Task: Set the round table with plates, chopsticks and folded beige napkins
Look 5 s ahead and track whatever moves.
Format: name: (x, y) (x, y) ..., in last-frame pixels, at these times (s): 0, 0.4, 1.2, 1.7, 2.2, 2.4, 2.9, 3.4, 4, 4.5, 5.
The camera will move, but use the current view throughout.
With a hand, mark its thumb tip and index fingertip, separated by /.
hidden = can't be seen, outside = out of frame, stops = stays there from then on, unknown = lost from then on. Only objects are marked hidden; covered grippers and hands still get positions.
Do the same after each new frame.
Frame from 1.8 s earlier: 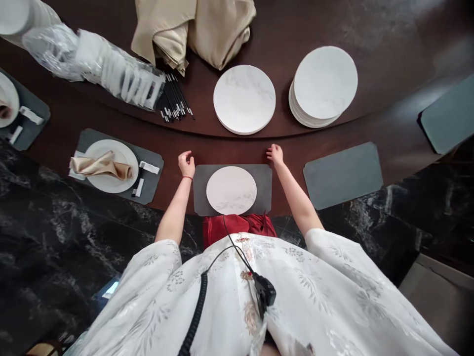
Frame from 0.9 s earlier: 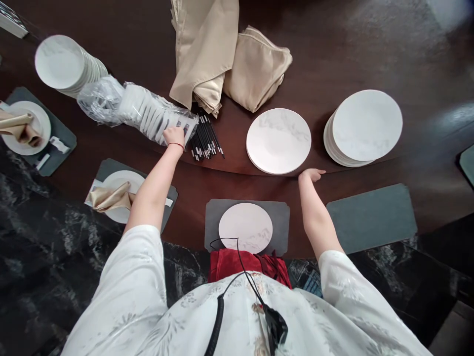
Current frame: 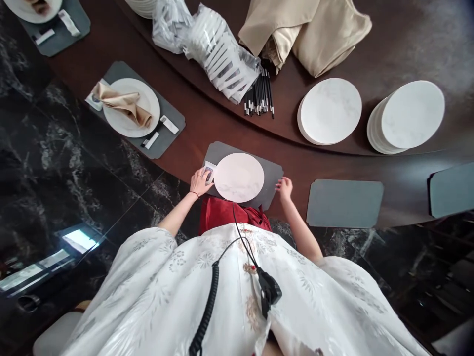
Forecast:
wet wipe packet with purple print: (210, 171) (200, 175) (195, 179) (176, 117) stops
white chopstick rest: hidden hidden hidden hidden hidden hidden (188, 57) (187, 61) (236, 143) (236, 176) (230, 175)
pair of black chopsticks: hidden hidden hidden hidden hidden hidden hidden (281, 107) (288, 143) (232, 198) (221, 190)
left hand: (213, 183)/(210, 172) (210, 182)/(201, 169) (207, 182)/(198, 171) (172, 113)/(169, 100) (172, 45)/(169, 45) (173, 53)/(174, 53) (195, 67)/(187, 64) (186, 73)/(185, 74) (232, 148)/(229, 149) (229, 175)/(238, 171) (225, 169)/(230, 169)
right hand: (284, 179)/(283, 178) (258, 187)/(259, 184) (254, 179)/(255, 178) (286, 127)/(281, 128) (298, 127)/(292, 133) (300, 133)/(294, 136) (311, 136)/(303, 141) (283, 107)/(288, 107) (279, 154)/(282, 156) (225, 197)/(221, 199) (215, 192)/(209, 190)

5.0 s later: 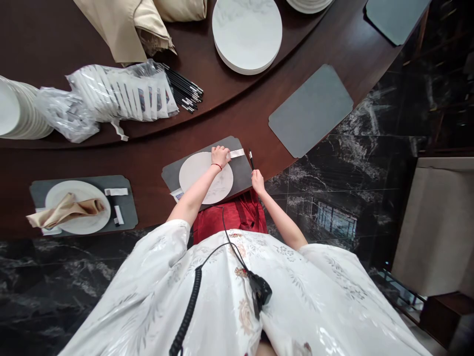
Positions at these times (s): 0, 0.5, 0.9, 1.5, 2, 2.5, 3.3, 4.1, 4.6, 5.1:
white chopstick rest: (236, 153) (234, 154) (224, 151) stops
pair of black chopsticks: (252, 163) (238, 169) (223, 175) (214, 189) (211, 182) (220, 182) (226, 177) (221, 167) stops
left hand: (231, 160)/(230, 155) (238, 161)/(235, 156) (225, 169)/(226, 173) (218, 179)/(218, 177) (216, 174)/(216, 171) (219, 174)/(215, 169) (213, 180)/(214, 177) (135, 149)/(137, 145) (62, 100)/(70, 101) (47, 112)/(62, 115)

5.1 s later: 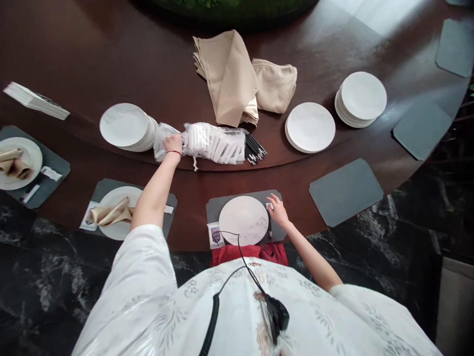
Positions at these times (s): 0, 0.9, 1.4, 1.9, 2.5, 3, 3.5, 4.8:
small white plate: (124, 125) (124, 125) (124, 125) (124, 125) (124, 125) (96, 154) (174, 211) (230, 288)
beige cloth napkin: (230, 76) (230, 76) (230, 76) (230, 76) (230, 76) (230, 76) (230, 76) (189, 89)
left hand: (175, 139)/(179, 141) (265, 224)/(269, 213) (252, 222)/(252, 213) (239, 222)/(237, 214) (154, 185)/(155, 185) (118, 170)/(115, 164) (181, 223)/(178, 220) (228, 214)/(231, 210)
right hand: (270, 205)/(267, 198) (275, 233)/(266, 233) (275, 226)/(275, 226) (276, 224)/(279, 222) (274, 215)/(278, 215) (283, 211)/(281, 215) (276, 207)/(274, 210) (226, 131)/(226, 132)

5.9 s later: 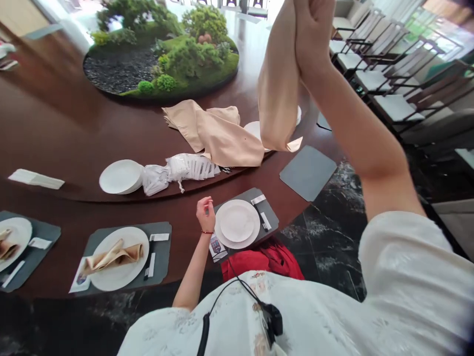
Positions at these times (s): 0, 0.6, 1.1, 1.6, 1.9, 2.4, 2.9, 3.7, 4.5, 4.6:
beige cloth napkin: hidden (381, 304) (418, 233) (336, 195) (306, 172) (286, 181) (289, 189) (269, 157) (275, 201) (273, 203)
left hand: (210, 202)/(210, 198) outside/(469, 307) (390, 234)/(373, 234) (360, 180)/(350, 185) (369, 160)/(357, 162) (350, 161)/(335, 157) (346, 170)/(332, 171) (310, 144)/(292, 145) (294, 231)/(290, 234) (286, 231)/(282, 233)

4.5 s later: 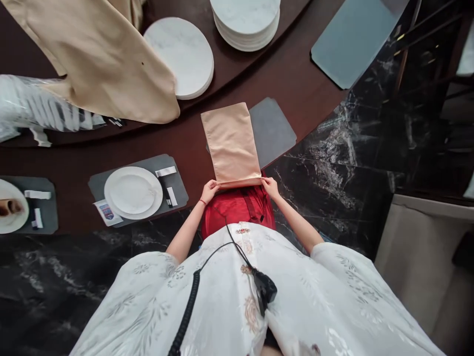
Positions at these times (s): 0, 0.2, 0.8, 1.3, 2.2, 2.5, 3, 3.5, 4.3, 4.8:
beige cloth napkin: (232, 145) (231, 146) (230, 149) (226, 151) (217, 156) (218, 160) (212, 163) (202, 167) (226, 182) (223, 183)
left hand: (222, 185)/(219, 185) (218, 180)/(216, 180) (209, 176)/(206, 176) (202, 162)/(202, 162) (189, 161)/(190, 159) (192, 163)/(191, 164) (190, 159)/(190, 158) unknown
right hand: (262, 179)/(259, 179) (258, 178)/(256, 178) (249, 178)/(251, 179) (245, 167)/(244, 168) (236, 176)/(236, 176) (237, 175)/(236, 176) (232, 171)/(231, 171) (211, 186)/(217, 182) (224, 167)/(220, 173) (217, 171)/(215, 171)

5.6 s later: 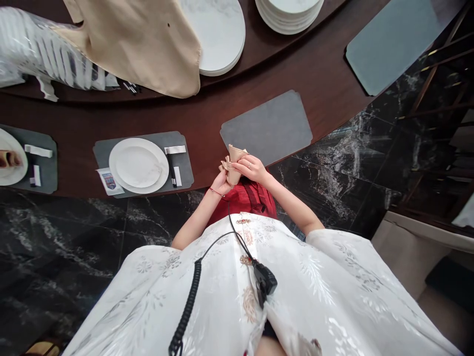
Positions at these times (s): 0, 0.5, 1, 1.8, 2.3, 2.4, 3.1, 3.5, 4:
left hand: (230, 165)/(236, 162) (223, 164)/(227, 162) (228, 163)/(235, 159) (237, 165)/(245, 161) (233, 163)/(242, 160) (231, 163)/(240, 159) (236, 165)/(245, 161) (241, 164)/(248, 160) (222, 160)/(220, 162)
right hand: (233, 170)/(230, 166) (234, 160)/(241, 166) (236, 166)/(232, 157) (243, 159)/(241, 162) (237, 157)/(241, 162) (238, 159)/(241, 159) (245, 154)/(244, 156) (246, 145)/(243, 147) (234, 160)/(238, 160)

